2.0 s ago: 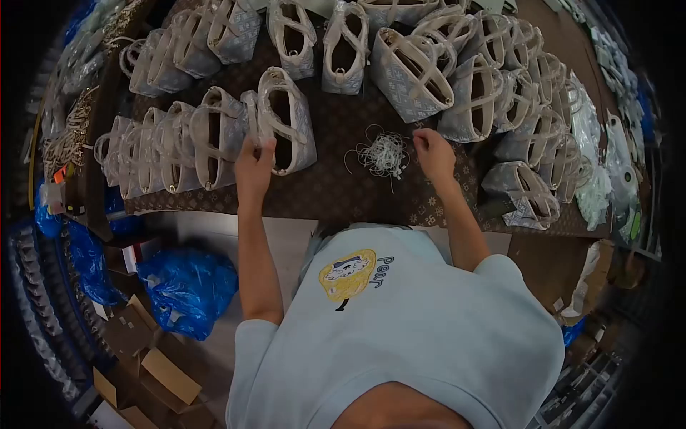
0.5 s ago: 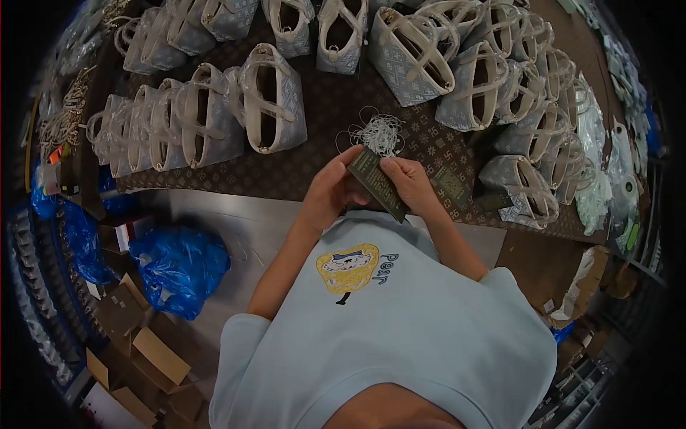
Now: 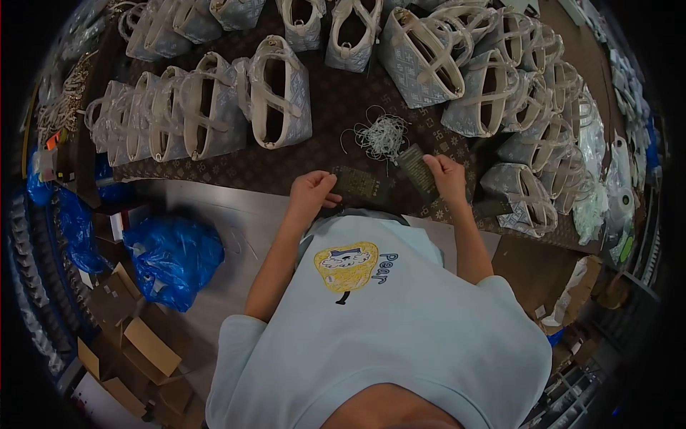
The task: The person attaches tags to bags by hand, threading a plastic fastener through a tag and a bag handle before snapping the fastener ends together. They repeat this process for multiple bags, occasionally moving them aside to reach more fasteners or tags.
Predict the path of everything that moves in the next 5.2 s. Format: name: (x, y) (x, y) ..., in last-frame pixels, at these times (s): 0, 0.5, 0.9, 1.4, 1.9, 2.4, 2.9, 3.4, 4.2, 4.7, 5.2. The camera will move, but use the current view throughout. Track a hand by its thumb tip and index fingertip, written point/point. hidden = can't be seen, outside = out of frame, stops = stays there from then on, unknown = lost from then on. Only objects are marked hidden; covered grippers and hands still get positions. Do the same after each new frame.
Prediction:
dark green hang tag: (359, 186) (339, 168) (335, 188) (320, 192) (333, 135) (341, 168) (340, 189) (338, 203) (326, 198) (325, 200) (323, 164)
dark green hang tag: (417, 172) (436, 166) stops
white plastic string fastener: hidden hidden (382, 152) (410, 119) (432, 114) (358, 168) (369, 162) (367, 176) (348, 155) (355, 168) (320, 127)
left hand: (338, 178)/(339, 182) (319, 180)/(320, 179) (324, 190)/(321, 181) (309, 182)/(313, 166) (341, 156)/(340, 141) (352, 170)/(348, 161) (341, 172)/(336, 163) (334, 178)/(334, 177) (328, 184)/(330, 159) (324, 165)/(333, 154) (318, 145)/(320, 143)
right hand: (423, 158)/(431, 169) (371, 162)/(368, 165) (381, 150)/(382, 147) (416, 119)/(418, 119) (429, 107)/(432, 108) (362, 162)/(362, 158) (347, 166)/(350, 158) (346, 173)/(348, 169) (344, 158)/(348, 159) (343, 155)/(345, 160) (331, 143)/(327, 142)

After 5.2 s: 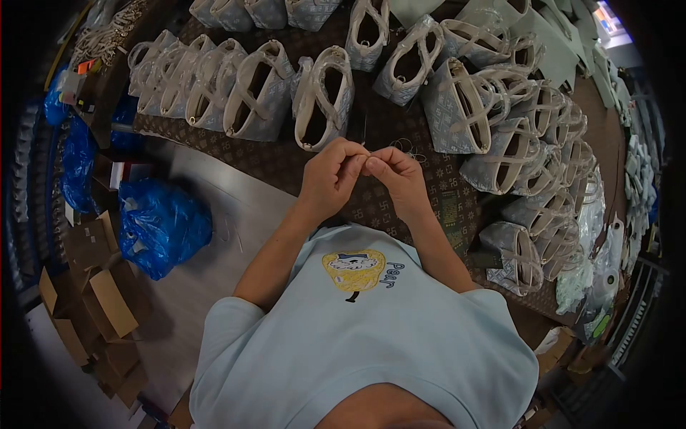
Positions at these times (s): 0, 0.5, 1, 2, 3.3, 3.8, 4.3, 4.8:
grey patterned handbag: (323, 100) (330, 100) (336, 99) (324, 99) (324, 99) (328, 92) (323, 90) (313, 89)
dark green hang tag: (358, 178) (359, 154) (344, 151) (337, 155) (325, 145) (331, 144) (324, 147) (309, 142)
white plastic string fastener: (366, 145) (356, 140) (329, 124) (342, 157) (314, 129) (330, 106) (304, 106) (297, 121)
left hand: (360, 160)/(362, 159) (307, 140)/(318, 121) (313, 116)/(315, 110) (325, 179)/(327, 170) (304, 132)/(305, 132) (292, 95)/(295, 90) (282, 103)/(283, 102) (288, 121)/(284, 113)
right hand: (371, 161)/(367, 160) (334, 106)/(337, 103) (326, 111)/(323, 116) (360, 172)/(365, 168) (325, 125)/(324, 121) (327, 92)/(326, 95) (323, 99)/(323, 91) (307, 118)/(305, 114)

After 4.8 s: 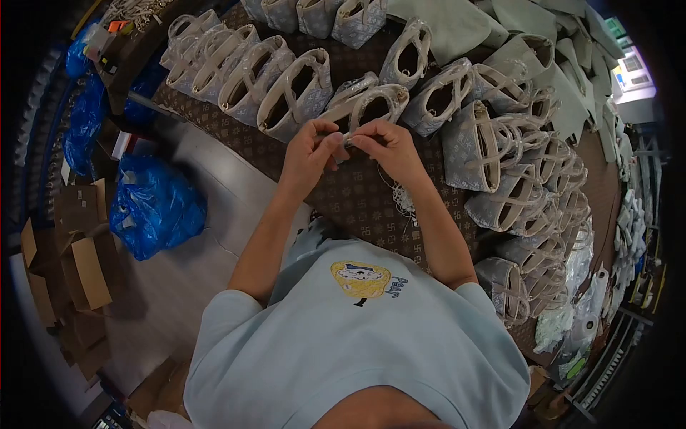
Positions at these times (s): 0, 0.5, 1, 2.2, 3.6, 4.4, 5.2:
grey patterned handbag: (362, 114) (358, 113) (358, 113) (358, 113) (398, 37) (380, 58) (380, 58)
grey patterned handbag: (295, 94) (295, 94) (295, 94) (295, 94) (295, 94) (332, 120) (317, 122)
dark green hang tag: (355, 161) (362, 156) (358, 167) hidden (383, 85) stops
dark green hang tag: hidden hidden hidden hidden hidden (470, 249) (396, 202)
white plastic string fastener: (347, 139) (358, 142) (359, 146) (343, 147) hidden hidden hidden
left hand: (341, 137)/(335, 130) (358, 150)/(350, 152) (354, 156)/(360, 154) (335, 154)/(338, 147) (380, 40)/(372, 33) (336, 142)/(342, 122) (399, 212)/(400, 196)
right hand: (356, 139)/(355, 135) (376, 135)/(370, 138) (366, 137)/(361, 141) (350, 153)/(349, 146) (423, 73)/(423, 65) (449, 257)/(466, 252) (391, 234)/(406, 217)

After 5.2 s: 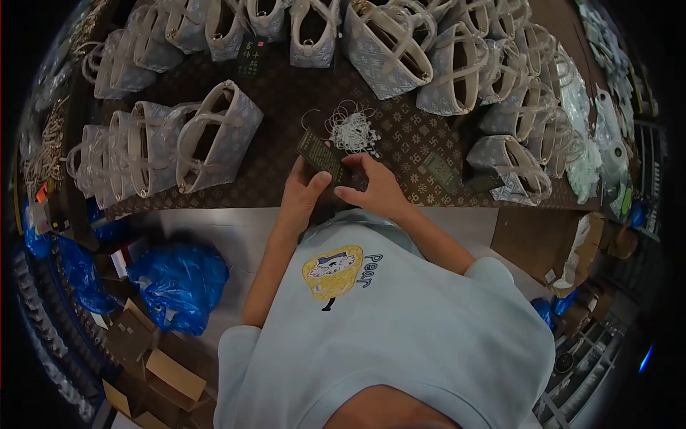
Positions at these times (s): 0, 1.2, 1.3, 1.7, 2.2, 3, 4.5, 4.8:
dark green hang tag: (324, 159) (275, 194) (279, 194) (308, 204) (308, 199) (299, 192) (279, 198) (281, 236)
dark green hang tag: (316, 150) (261, 184) (261, 180) (259, 171) stops
white plastic string fastener: (310, 117) (295, 123) (289, 115) (278, 170) (275, 175) (293, 203) (255, 201) (250, 215)
left hand: (328, 170)/(325, 149) (251, 187)/(238, 172) (262, 186)/(256, 173) (302, 166)/(310, 161) (299, 176)/(298, 167) (247, 175)/(229, 144) (287, 207)/(272, 183) (277, 223)/(281, 204)
right hand: (340, 193)/(348, 163) (310, 125)/(313, 122) (320, 105)/(321, 108) (310, 167)/(314, 162) (296, 170)/(300, 165) (316, 192)/(320, 188) (294, 182)/(293, 182) (295, 206)/(295, 197)

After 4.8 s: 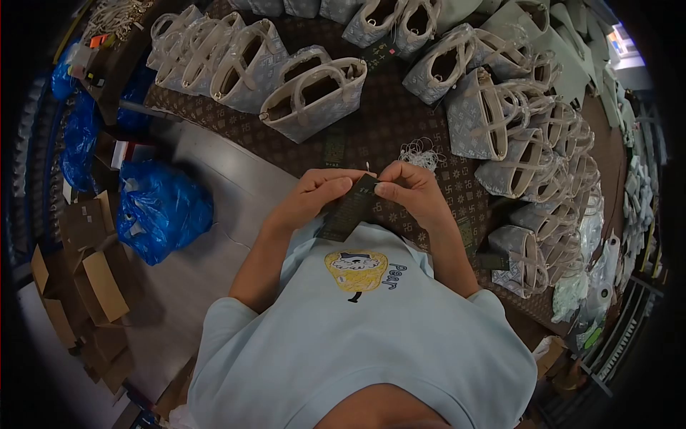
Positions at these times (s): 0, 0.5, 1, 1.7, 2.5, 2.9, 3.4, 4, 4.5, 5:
grey patterned handbag: (314, 97) (314, 97) (316, 94) (301, 91) (301, 91) (301, 91) (301, 91) (301, 91) (308, 92) (382, 117)
dark green hang tag: (349, 209) (317, 198) (329, 162) (304, 148) (324, 151) (319, 151) (317, 152) (318, 152) (302, 122) (360, 158)
white plastic string fastener: (370, 171) (341, 179) (329, 107) (285, 113) (303, 115) (299, 121) (301, 119) (302, 117) hidden hidden
left hand: (355, 196)/(368, 182) (326, 164)/(330, 159) (276, 102)/(280, 89) (272, 117)/(277, 116) (303, 122)/(311, 122) (297, 131)/(306, 129) (297, 126)/(307, 124) (299, 124)/(309, 122) (257, 122)/(250, 114) (269, 115)/(271, 106)
right hand: (377, 191)/(380, 184) (342, 168)/(343, 163) (318, 103)/(319, 105) (286, 118)/(279, 111) (313, 118)/(315, 118) (310, 123)/(311, 123) (309, 119)/(313, 120) (311, 123)/(315, 119) (312, 125)/(301, 102) (387, 149)/(398, 134)

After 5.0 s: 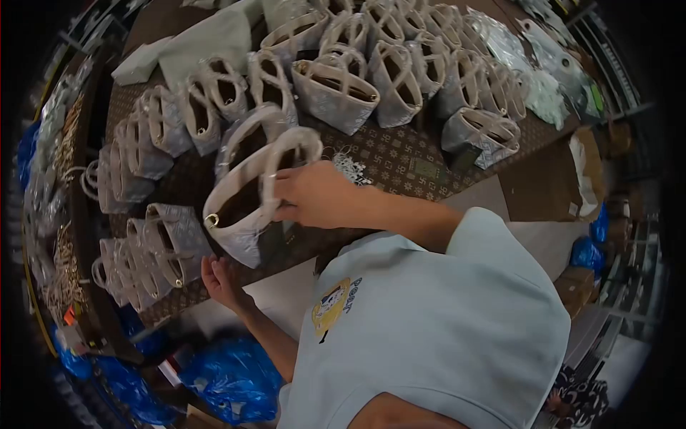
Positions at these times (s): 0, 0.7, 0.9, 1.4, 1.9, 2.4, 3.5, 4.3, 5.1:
grey patterned handbag: (257, 198) (568, 146) (532, 130) (525, 121) stops
dark green hang tag: (272, 242) (544, 150) hidden hidden hidden hidden hidden hidden hidden
dark green hang tag: (426, 168) (426, 168) (426, 168) (426, 168) (416, 171) (328, 222) (337, 215) (313, 208) (305, 203)
white plastic string fastener: hidden hidden hidden hidden hidden (364, 190) (330, 212) (327, 181) (312, 194)
left hand: (213, 265)/(208, 256) (276, 204)/(274, 197) (282, 209)/(279, 203) (300, 194)/(297, 188) (329, 208)/(324, 199) (319, 227)/(315, 220) (332, 218)/(331, 219) (316, 218)/(294, 199) (307, 214)/(294, 194)
right hand: (279, 217)/(274, 199) (563, 146)/(570, 146) (529, 141)/(532, 139) (474, 141)/(474, 135) (429, 177)/(429, 166) (369, 197)/(375, 191) (340, 217)/(323, 206) (320, 184)/(319, 181) (307, 194)/(311, 186)

